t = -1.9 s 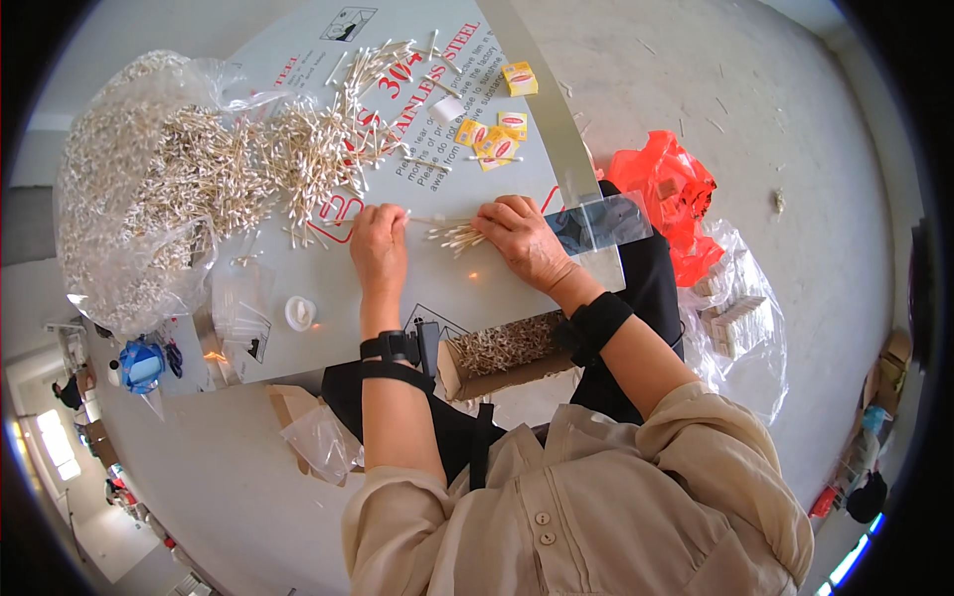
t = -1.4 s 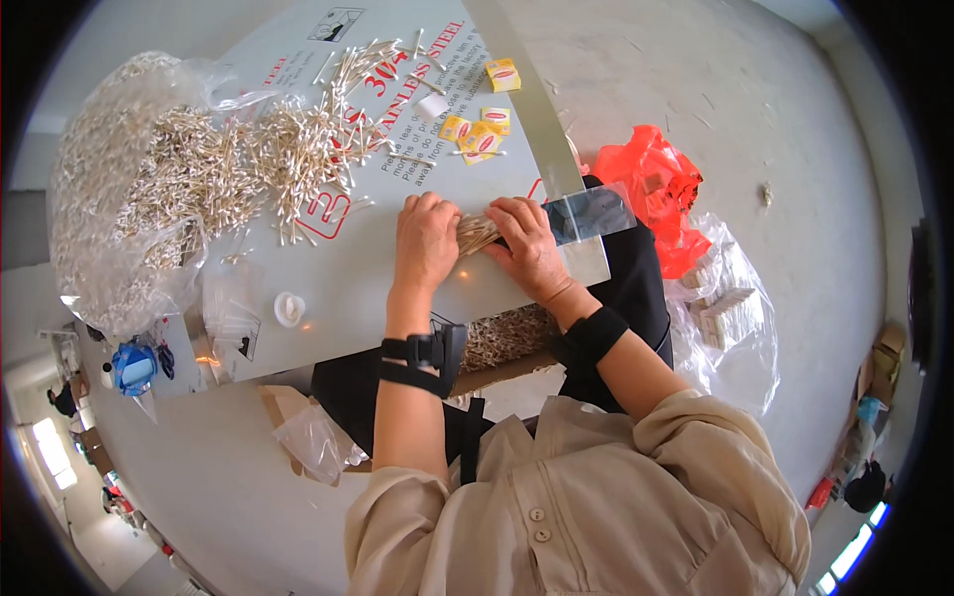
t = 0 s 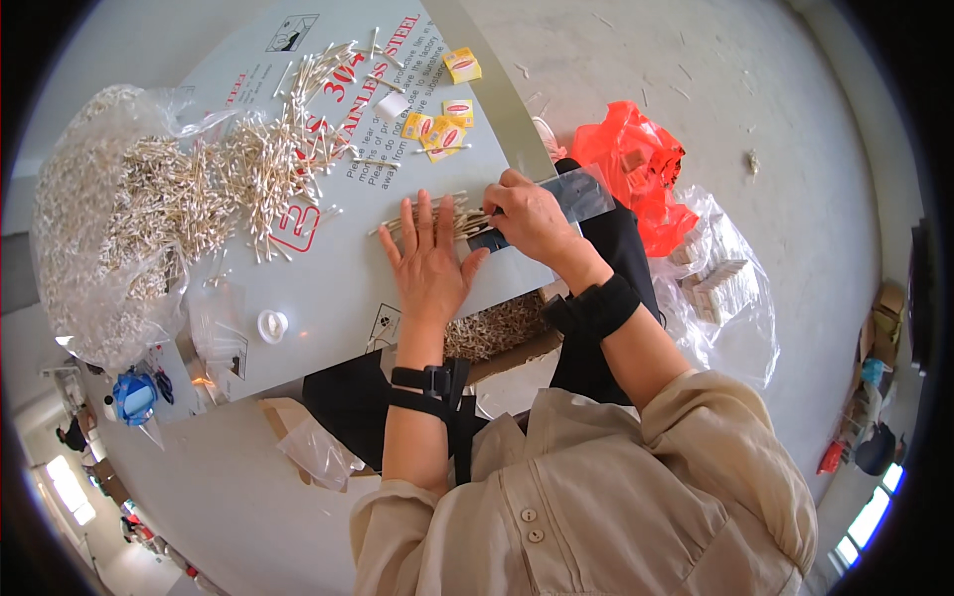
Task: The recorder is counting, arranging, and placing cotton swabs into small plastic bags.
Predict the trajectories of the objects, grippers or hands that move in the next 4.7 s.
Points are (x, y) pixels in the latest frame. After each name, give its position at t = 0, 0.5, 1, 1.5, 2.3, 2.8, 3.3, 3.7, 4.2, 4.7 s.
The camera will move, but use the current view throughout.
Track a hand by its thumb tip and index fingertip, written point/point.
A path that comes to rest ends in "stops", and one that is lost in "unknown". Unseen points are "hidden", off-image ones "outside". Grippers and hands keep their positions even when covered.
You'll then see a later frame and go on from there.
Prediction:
small bunch of cotton swabs: (459, 222) (442, 221) (444, 222) (444, 222) (472, 242) (485, 234) (482, 246) (473, 252) stops
left hand: (483, 250)/(441, 199) (459, 260)/(410, 220) (434, 268)/(430, 247) (445, 258)/(441, 253) (468, 262)/(461, 233) (498, 264)/(470, 218) (461, 254)/(418, 223) (441, 260)/(419, 235) (424, 260)/(419, 236) (433, 261)/(425, 232)
right hand: (496, 216)/(494, 208) (510, 199)/(515, 197) (507, 280)/(506, 274) (515, 210)/(512, 205) (487, 249)/(483, 224) (509, 223)/(503, 202) (506, 221)/(500, 193) (493, 213)/(488, 200) (452, 212)/(451, 207) (512, 285)/(516, 276)

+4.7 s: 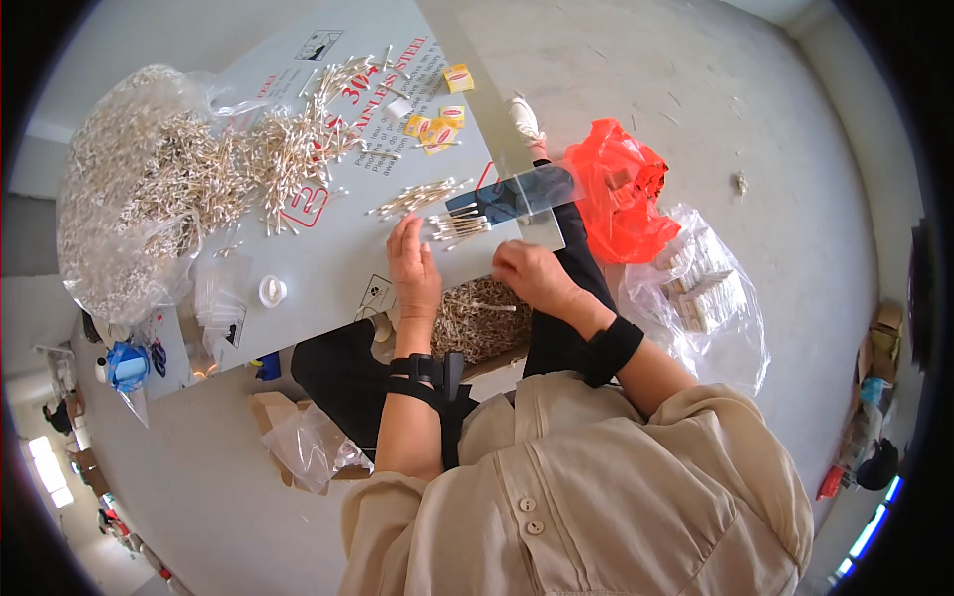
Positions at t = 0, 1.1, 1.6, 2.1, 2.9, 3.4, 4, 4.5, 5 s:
small bunch of cotton swabs: (459, 225) (460, 225) (471, 228) (475, 221) (469, 222) (479, 229) stops
left hand: (426, 245)/(420, 216) (450, 249)/(433, 219) (452, 251)/(450, 235) (465, 210)/(469, 194) (445, 207)/(446, 205) (462, 236)/(460, 210) (448, 210)/(441, 206) (452, 212)/(451, 209) (457, 222)/(454, 219)
right hand: (495, 268)/(499, 260) (489, 234)/(492, 229) (490, 232)/(492, 225) (492, 233)/(493, 232) (493, 239)/(489, 234) (496, 249)/(498, 238) (496, 234)/(503, 215) (498, 219)/(496, 205) (502, 209)/(493, 198)

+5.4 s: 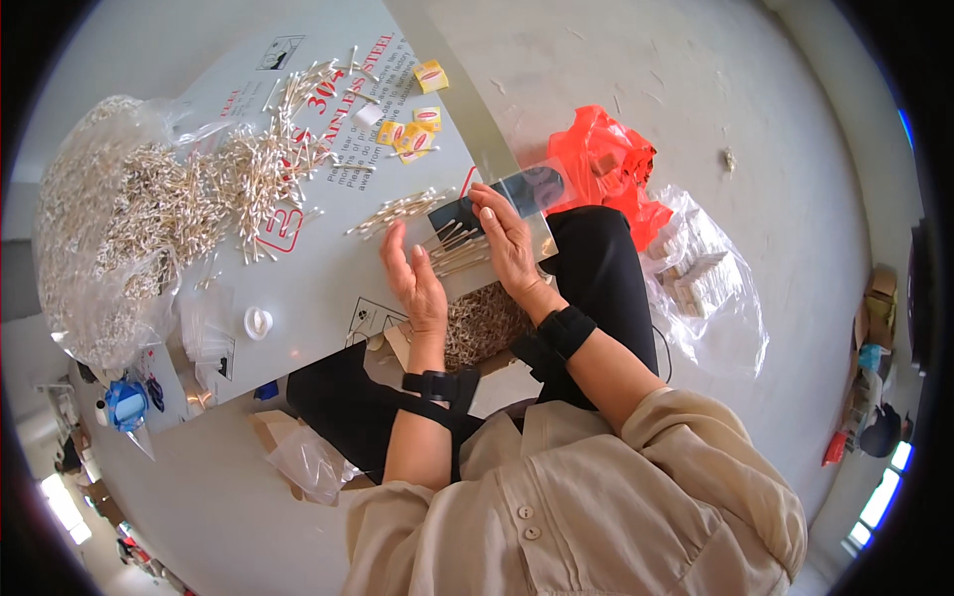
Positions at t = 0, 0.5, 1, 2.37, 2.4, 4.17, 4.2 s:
small bunch of cotton swabs: (458, 249) (458, 243) (447, 248) (456, 233) (455, 232) stops
left hand: (429, 241)/(414, 220) (403, 231)/(401, 212) (423, 236)/(421, 232) (440, 233)/(414, 205) (431, 230)/(408, 206) (423, 246)/(420, 226) (421, 247)/(419, 227)
right hand: (486, 208)/(473, 194) (479, 207)/(468, 194) (463, 233)/(464, 229) (484, 192)/(468, 181) (484, 192)/(468, 180) (485, 184)/(467, 175) (484, 184)/(466, 175)

